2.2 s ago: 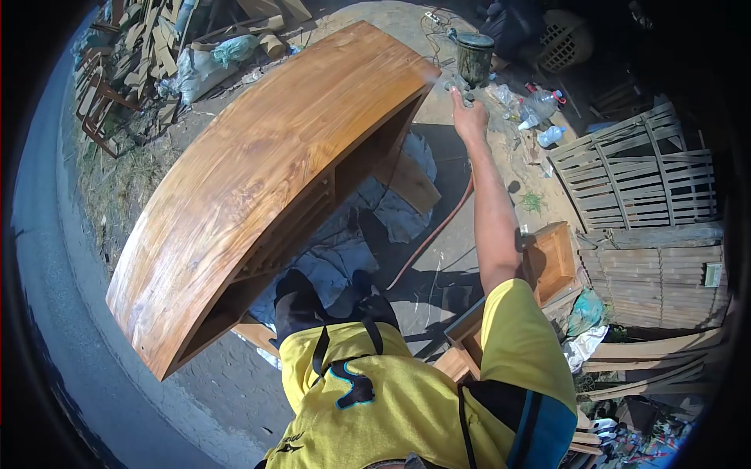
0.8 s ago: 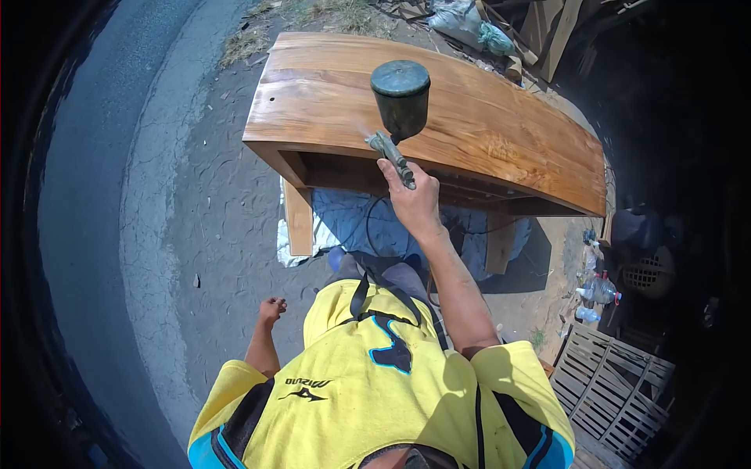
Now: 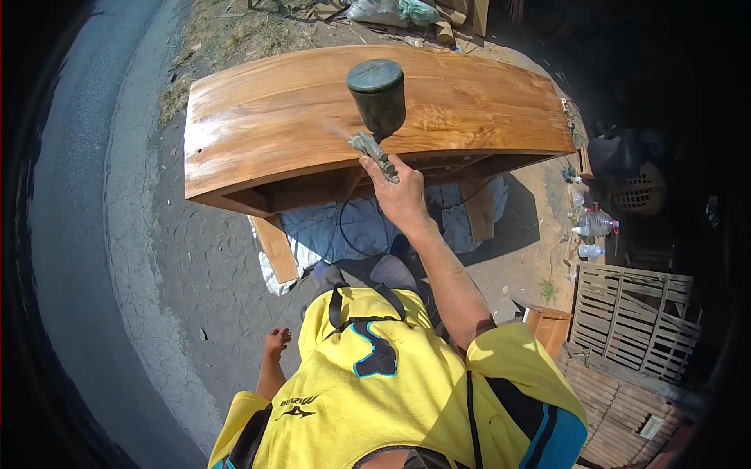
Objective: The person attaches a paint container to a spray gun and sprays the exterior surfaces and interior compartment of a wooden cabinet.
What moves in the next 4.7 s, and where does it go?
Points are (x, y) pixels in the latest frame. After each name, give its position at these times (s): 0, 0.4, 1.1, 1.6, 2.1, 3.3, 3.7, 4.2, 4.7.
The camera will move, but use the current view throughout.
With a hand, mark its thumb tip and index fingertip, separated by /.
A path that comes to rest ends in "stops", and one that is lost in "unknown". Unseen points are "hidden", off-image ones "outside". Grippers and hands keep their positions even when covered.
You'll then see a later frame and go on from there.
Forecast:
spray gun with green paint cup: (377, 129) (532, 134) (602, 146) (586, 134) (491, 107) (328, 81) (510, 93) (582, 116) (592, 110)
left hand: (283, 327)/(288, 328) (324, 298)/(327, 300) (354, 286)/(355, 288) (352, 287)/(352, 290) (322, 290)/(326, 291) (280, 301)/(286, 303) (308, 272)/(313, 274) (359, 257)/(361, 259) (357, 258)/(358, 261)
right hand: (365, 160)/(379, 174) (525, 149)/(521, 161) (593, 149)/(588, 160) (578, 143)/(573, 155) (483, 131)/(482, 141) (320, 112)/(341, 124) (501, 110)/(500, 124) (573, 123)/(569, 133) (581, 114)/(579, 121)

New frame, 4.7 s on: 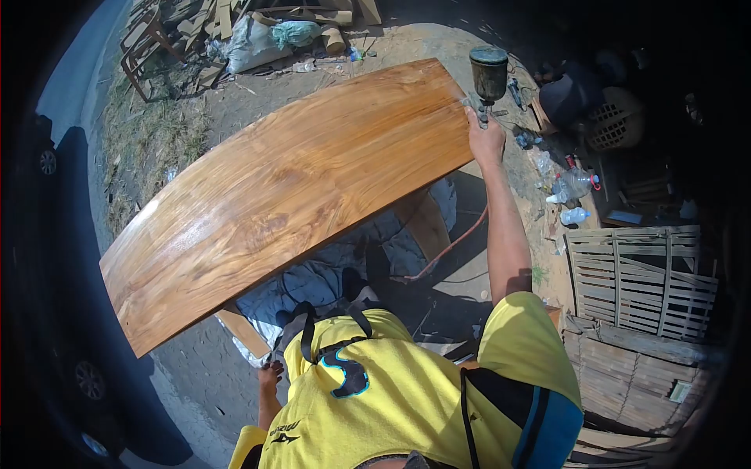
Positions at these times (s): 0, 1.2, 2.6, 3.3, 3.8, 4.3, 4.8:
spray gun with green paint cup: (487, 91) (136, 265) (202, 190) (441, 78) (464, 65) (305, 99) (149, 192)
left hand: (274, 360)/(278, 360) (233, 386)/(237, 386) (224, 376)/(230, 375) (267, 352)/(272, 353) (271, 351)/(276, 351) (263, 350)/(268, 350) (236, 369)/(242, 368)
right hand: (467, 109)/(473, 117) (143, 296)/(161, 291) (196, 225)/(220, 228) (425, 96)/(433, 112) (446, 81)/(454, 93) (299, 130)/(318, 139) (151, 224)/(170, 220)

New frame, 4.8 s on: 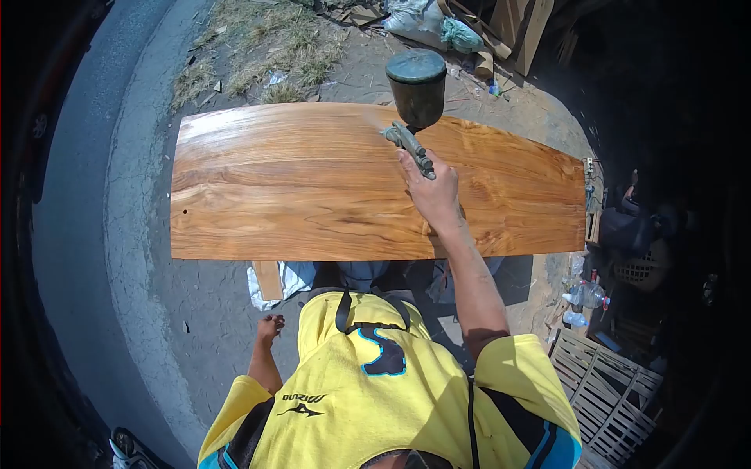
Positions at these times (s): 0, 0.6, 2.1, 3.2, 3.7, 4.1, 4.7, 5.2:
spray gun with green paint cup: (414, 120) (204, 109) (572, 234) (532, 325) (513, 302) (531, 310) (521, 315) (579, 302)
left hand: (277, 314)/(282, 316) (263, 330)/(267, 332) (365, 333)/(365, 334) (378, 374)/(382, 374) (390, 397)/(394, 396) (398, 395)/(402, 396) (342, 401)/(345, 400) (370, 369)/(368, 367)
right hand: (400, 153)/(409, 163) (198, 146)/(224, 154) (562, 259)/(557, 262) (519, 348)/(517, 344) (499, 321)/(500, 320) (511, 332)/(510, 329) (503, 334)/(496, 333) (565, 305)/(555, 308)

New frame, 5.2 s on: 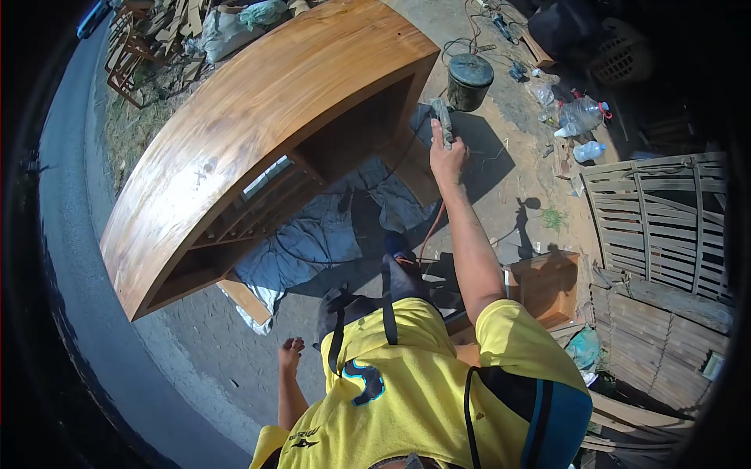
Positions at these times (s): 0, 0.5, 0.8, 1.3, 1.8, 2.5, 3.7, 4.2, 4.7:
spray gun with green paint cup: (460, 101) (411, 130) (399, 151) (365, 184) (358, 156) (342, 133) (340, 130) (346, 143) (357, 153)
left hand: (297, 339)/(300, 338) (322, 310)/(305, 286) (312, 294)/(299, 285) (319, 295)/(307, 286) (332, 302)/(318, 293) (317, 271)/(305, 269) (331, 244)/(322, 245) (334, 241)/(325, 243) (338, 236)/(329, 238)
right hand: (432, 122)/(437, 138) (392, 144)/(400, 152) (383, 162)/(388, 167) (360, 198)/(361, 200) (356, 174)/(354, 176) (341, 149)/(339, 154) (340, 146)/(342, 150) (348, 157)/(352, 161) (361, 167)/(360, 169)

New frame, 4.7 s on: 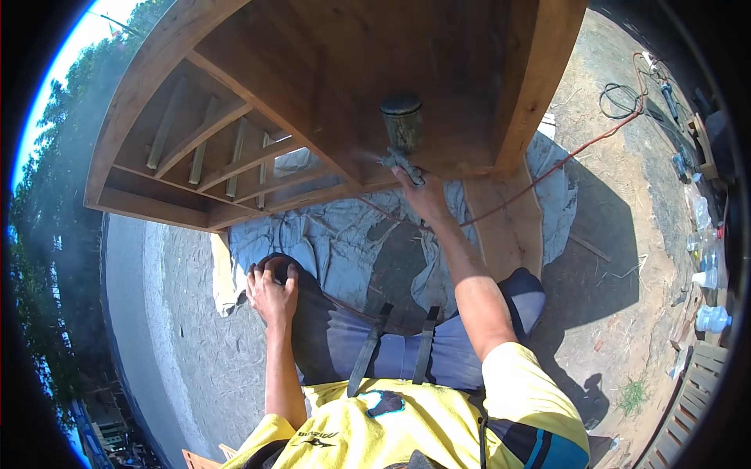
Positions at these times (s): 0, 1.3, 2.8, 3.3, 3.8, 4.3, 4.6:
spray gun with green paint cup: (401, 141) (371, 45) (388, 127) (374, 42) outside (378, 30) outside
right hand: (396, 168)/(400, 174) (354, 107)/(349, 104) (385, 170)/(395, 183) (355, 69)/(367, 90) outside/(332, 15) (359, 54)/(370, 64) (364, 27)/(370, 41)

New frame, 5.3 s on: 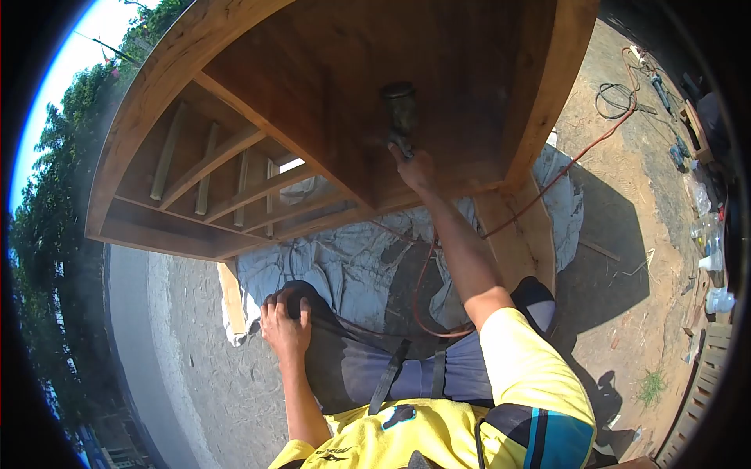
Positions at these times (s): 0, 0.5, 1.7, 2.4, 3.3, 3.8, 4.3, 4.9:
spray gun with green paint cup: (400, 120) (401, 124) (462, 93) (428, 106) (386, 74) (436, 106) (472, 34) (476, 44)
left hand: (303, 301)/(291, 292) (307, 302)/(294, 293) (289, 287)/(280, 276) (282, 275)/(276, 265) (289, 285)/(283, 274) (294, 286)/(287, 272) (294, 256)/(290, 236) (295, 245)/(299, 229)
right hand: (388, 144)/(401, 158) (388, 148)/(396, 161) (442, 112)/(454, 129) (410, 127)/(422, 141) (369, 105)/(379, 118) (409, 134)/(430, 144) (428, 63)/(443, 85) (433, 71)/(453, 93)

